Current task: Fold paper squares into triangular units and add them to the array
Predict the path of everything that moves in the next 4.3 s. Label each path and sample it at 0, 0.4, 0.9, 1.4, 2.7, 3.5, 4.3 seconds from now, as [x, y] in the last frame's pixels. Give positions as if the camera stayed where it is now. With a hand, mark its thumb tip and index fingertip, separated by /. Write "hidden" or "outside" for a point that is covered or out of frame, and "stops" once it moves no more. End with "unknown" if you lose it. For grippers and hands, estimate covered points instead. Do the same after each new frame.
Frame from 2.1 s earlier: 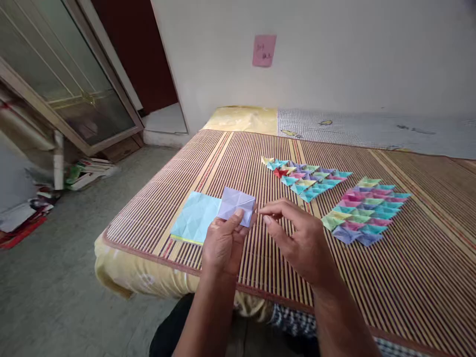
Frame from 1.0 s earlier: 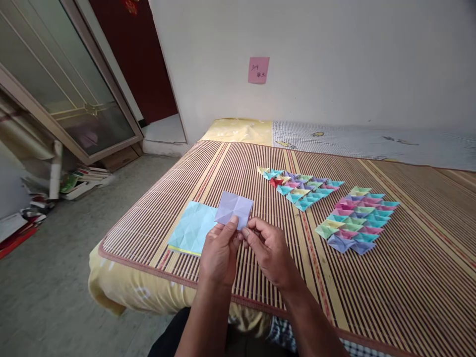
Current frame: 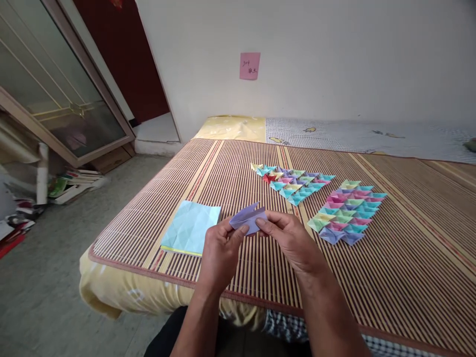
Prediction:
lavender folded paper: [248, 218] [250, 223] [256, 222] [249, 223] [246, 223] [250, 222] [258, 215]
left hand: [249, 224]/[257, 220] [253, 228]/[260, 229] [256, 229]/[259, 231] [246, 219]/[240, 228] [239, 217]/[242, 221] [234, 214]/[243, 227] [256, 225]/[255, 237]
right hand: [254, 218]/[255, 232] [249, 227]/[249, 227] [248, 224]/[246, 222] [243, 223]/[253, 235] [243, 223]/[249, 235] [244, 224]/[242, 223] [251, 213]/[251, 216]

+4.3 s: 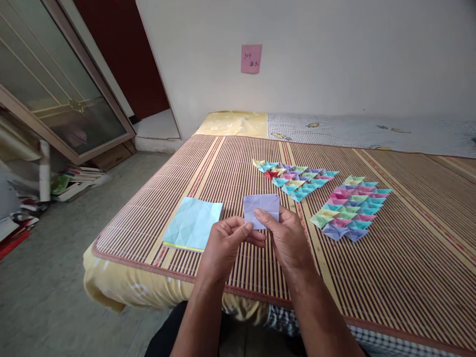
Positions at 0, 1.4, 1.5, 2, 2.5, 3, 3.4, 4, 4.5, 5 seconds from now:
lavender folded paper: [261, 211] [246, 234] [248, 236] [256, 239] [255, 242] [254, 237] [263, 231] [254, 215] [251, 210] [247, 206]
left hand: [259, 221]/[257, 233] [240, 216]/[235, 228] [242, 217]/[239, 230] [248, 220]/[249, 231] [246, 218]/[245, 234] [246, 215]/[245, 228] [253, 221]/[249, 235] [243, 214]/[239, 220] [238, 209]/[239, 217] [236, 212]/[236, 203]
right hand: [254, 209]/[253, 213] [259, 212]/[265, 238] [252, 220]/[255, 234] [252, 224]/[259, 234] [249, 225]/[256, 236] [246, 227]/[256, 233] [255, 216]/[256, 223] [245, 214]/[242, 211] [243, 220]/[247, 228] [247, 223]/[253, 223]

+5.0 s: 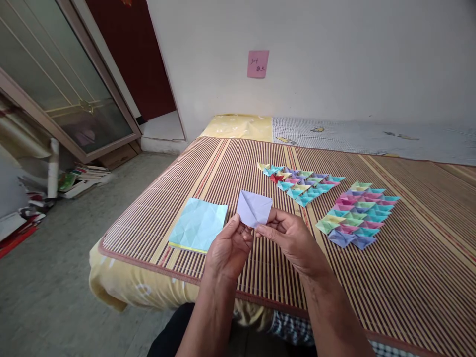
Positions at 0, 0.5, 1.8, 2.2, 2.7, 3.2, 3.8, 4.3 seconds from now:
lavender folded paper: [254, 209] [263, 210] [246, 212] [246, 213] [245, 213] [246, 217] [247, 221] [249, 221]
left hand: [241, 214]/[242, 205] [252, 215]/[251, 216] [245, 223]/[246, 217] [241, 217]/[244, 214] [245, 218]/[246, 218] [240, 214]/[245, 222] [242, 216]/[246, 228] [250, 222]/[254, 225]
right hand: [254, 226]/[259, 226] [258, 216]/[256, 210] [255, 219]/[251, 220] [251, 219]/[249, 223] [251, 219]/[250, 225] [258, 217]/[254, 219] [254, 219]/[253, 224] [256, 219]/[254, 224]

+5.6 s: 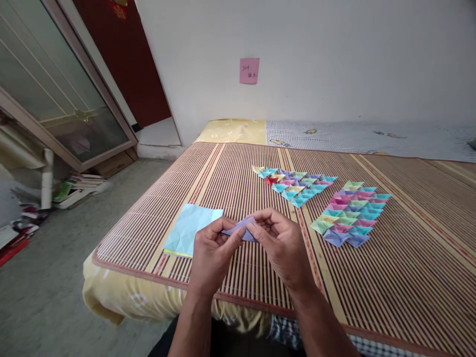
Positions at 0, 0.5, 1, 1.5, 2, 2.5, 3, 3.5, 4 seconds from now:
lavender folded paper: [245, 228] [246, 230] [246, 230] [247, 231] [249, 238] [248, 238] [248, 243] [238, 226] [239, 227]
left hand: [246, 227]/[243, 238] [247, 227]/[241, 237] [248, 227]/[239, 238] [248, 227]/[239, 240] [247, 227]/[242, 240] [246, 227]/[232, 222] [263, 243]/[253, 248] [243, 226]/[238, 231] [244, 227]/[239, 233]
right hand: [248, 222]/[248, 223] [248, 224]/[249, 229] [247, 222]/[252, 228] [245, 224]/[250, 213] [249, 223]/[248, 227] [249, 222]/[249, 229] [247, 229]/[246, 229] [239, 231]/[246, 236] [251, 224]/[254, 237]

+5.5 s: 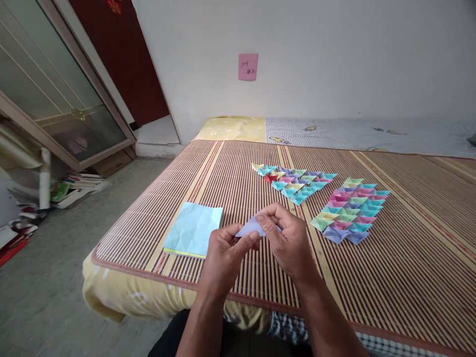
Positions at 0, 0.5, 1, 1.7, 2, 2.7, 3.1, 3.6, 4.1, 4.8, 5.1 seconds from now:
lavender folded paper: [254, 227] [260, 224] [260, 222] [260, 223] [259, 223] [264, 221] [263, 221] [264, 223] [264, 224] [261, 225] [259, 225]
left hand: [261, 230]/[260, 245] [262, 233]/[256, 235] [256, 227]/[252, 229] [252, 229]/[251, 221] [256, 230]/[254, 214] [255, 230]/[258, 213] [256, 230]/[256, 218] [259, 230]/[255, 221] [260, 230]/[254, 226] [250, 225]/[248, 231] [248, 224]/[245, 231]
right hand: [257, 213]/[259, 224] [263, 210]/[265, 221] [265, 210]/[265, 220] [268, 211]/[268, 219] [268, 212]/[266, 219] [274, 208]/[271, 217] [273, 210]/[271, 217] [273, 211]/[272, 217] [272, 212]/[270, 217] [267, 211]/[267, 222] [263, 212]/[263, 222]

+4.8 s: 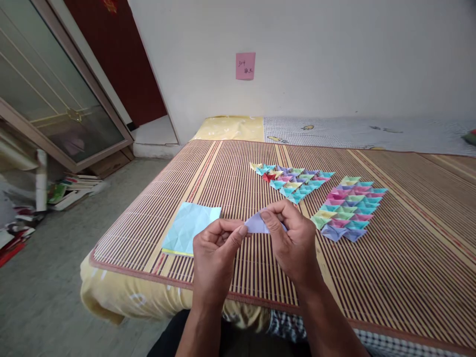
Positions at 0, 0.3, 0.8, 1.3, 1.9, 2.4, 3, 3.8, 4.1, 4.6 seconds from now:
lavender folded paper: [259, 224] [257, 224] [256, 224] [254, 225] [256, 225] [256, 234] [243, 223] [248, 232] [254, 234] [260, 230]
left hand: [248, 224]/[246, 230] [246, 224]/[243, 231] [245, 222]/[236, 228] [261, 228]/[253, 231] [252, 219]/[259, 246] [262, 231]/[255, 242] [249, 221]/[240, 230] [253, 226]/[242, 238] [250, 220]/[247, 242] [249, 220]/[251, 247]
right hand: [264, 210]/[265, 221] [260, 211]/[260, 221] [258, 210]/[259, 221] [258, 211]/[260, 222] [256, 211]/[258, 224] [248, 222]/[251, 232] [243, 222]/[247, 231] [260, 209]/[265, 229] [262, 209]/[272, 233] [281, 198]/[273, 214]

